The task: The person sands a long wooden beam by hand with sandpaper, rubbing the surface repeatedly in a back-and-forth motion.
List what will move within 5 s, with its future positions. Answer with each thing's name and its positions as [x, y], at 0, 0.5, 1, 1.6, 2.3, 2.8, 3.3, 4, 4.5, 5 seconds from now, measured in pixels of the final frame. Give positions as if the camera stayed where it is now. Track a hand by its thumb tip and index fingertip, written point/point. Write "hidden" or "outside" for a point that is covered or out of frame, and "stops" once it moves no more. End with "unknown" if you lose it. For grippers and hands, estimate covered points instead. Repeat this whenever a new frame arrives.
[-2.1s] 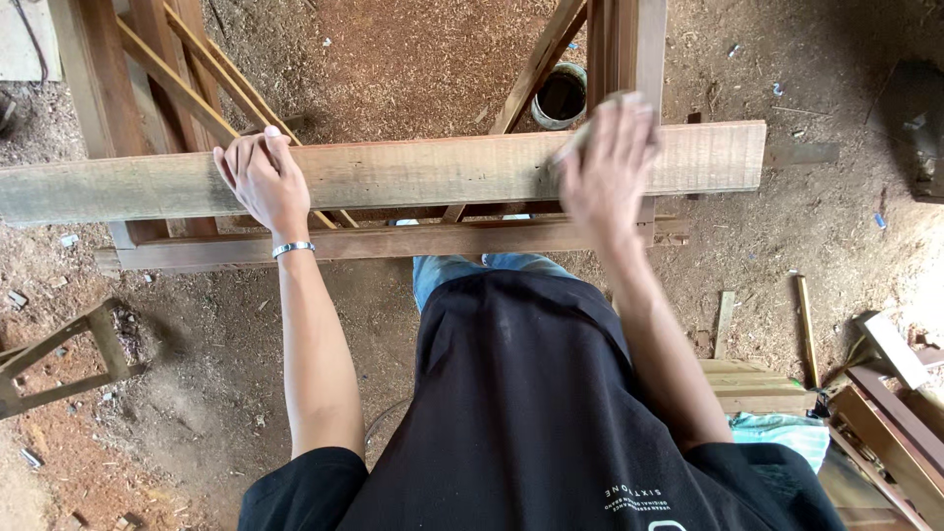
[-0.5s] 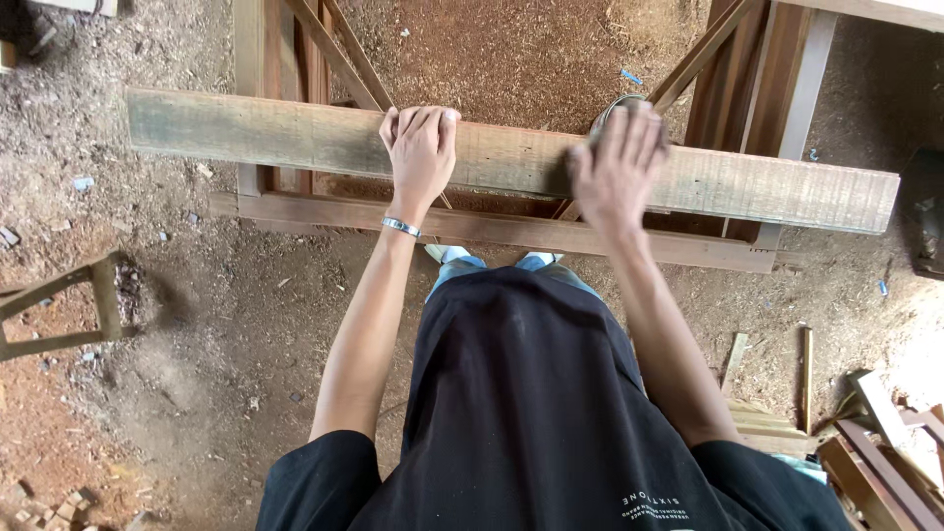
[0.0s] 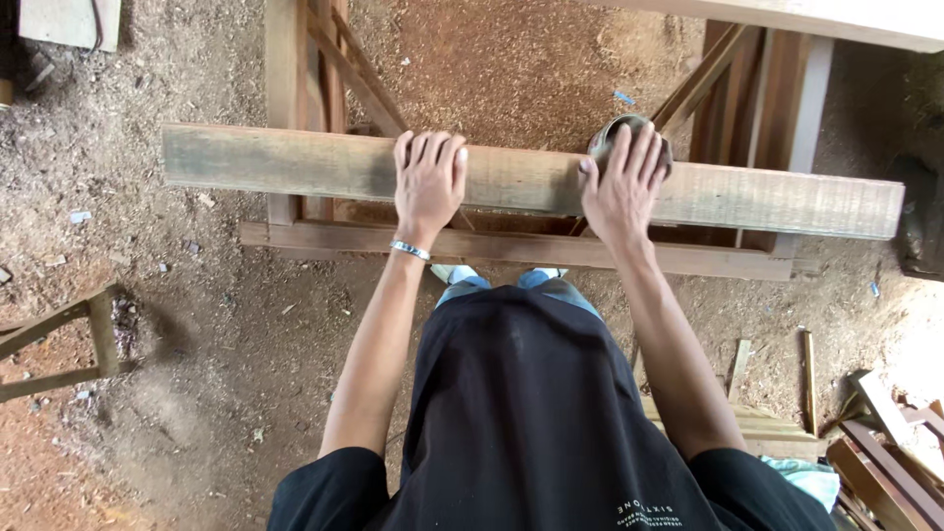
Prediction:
worn folded sandpaper pad: [630, 150] [618, 151] [592, 144] [550, 127] [494, 169] [480, 154] [488, 135] [454, 168] [415, 188] [395, 195]
left hand: [463, 151]/[462, 142] [458, 150]/[455, 135] [443, 142]/[442, 136] [437, 149]/[437, 141] [207, 187]/[203, 176] [152, 170]/[168, 169] [180, 152]/[200, 149] [172, 156]/[193, 153] [165, 160]/[187, 157] [160, 161]/[186, 163]
right hand: [587, 159]/[628, 124] [577, 156]/[619, 122] [552, 143]/[579, 109] [509, 142]/[529, 97] [466, 192]/[475, 145] [439, 170]/[474, 123] [445, 140]/[470, 94] [418, 187]/[460, 127] [391, 195]/[414, 150] [371, 213]/[390, 156]

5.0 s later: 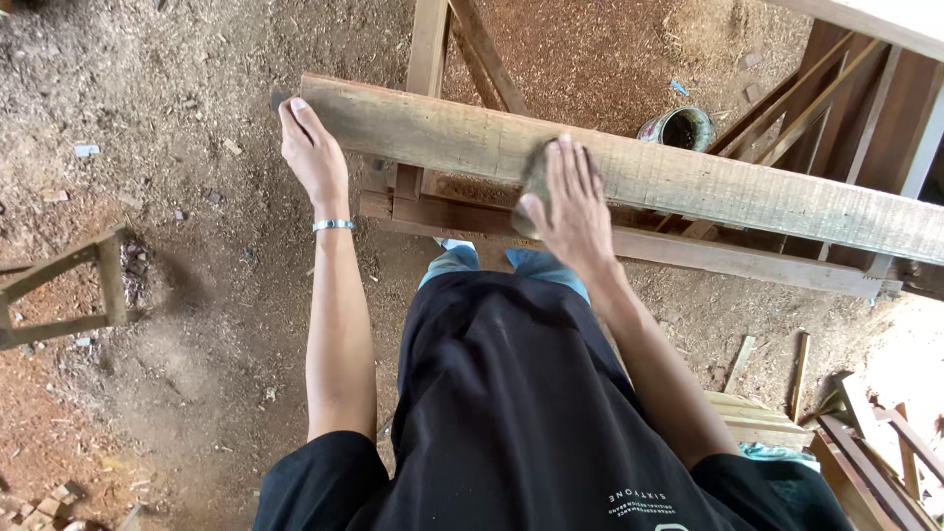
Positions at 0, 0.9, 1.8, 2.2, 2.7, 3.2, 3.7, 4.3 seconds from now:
worn folded sandpaper pad: [552, 180] [576, 178] [581, 180] [570, 187] [553, 174] [553, 162] [529, 174] [553, 156]
left hand: [297, 101]/[313, 105] [303, 94]/[321, 102] [310, 98]/[325, 105] [267, 172]/[271, 159] [378, 423]/[435, 402] [388, 480]/[401, 468] [420, 305]/[424, 319] [424, 241]/[419, 238]
right hand: [523, 194]/[554, 138] [542, 185]/[563, 136] [549, 194]/[608, 142] [552, 209]/[575, 171] [536, 188]/[547, 162] [525, 199]/[561, 147] [525, 199]/[537, 146] [539, 180]/[557, 130]

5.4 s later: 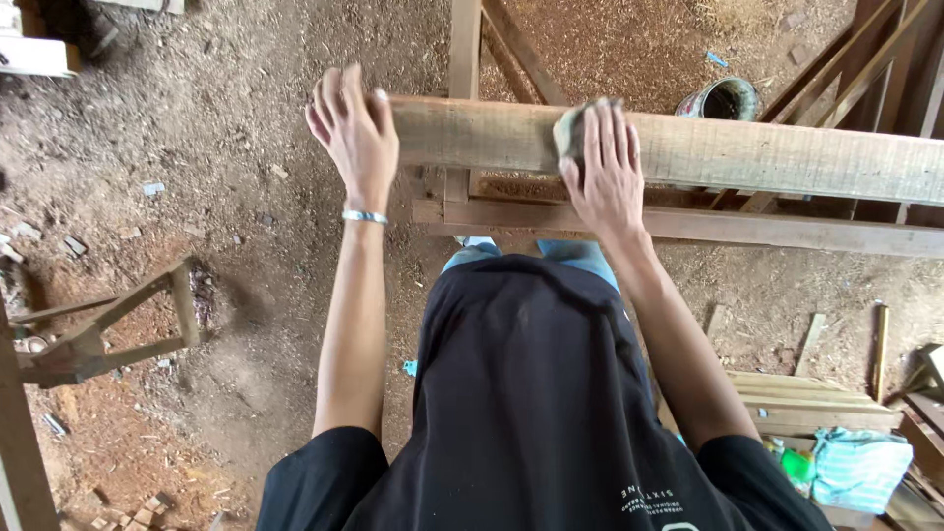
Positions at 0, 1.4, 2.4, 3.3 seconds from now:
worn folded sandpaper pad: [586, 133] [420, 131] [344, 137] [382, 99]
left hand: [379, 85]/[357, 62] [298, 112]/[335, 93] [386, 177]/[337, 135] [394, 178]/[349, 140]
right hand: [566, 155]/[596, 105] [419, 161]/[420, 107] [345, 165]/[336, 113] [371, 130]/[382, 78]

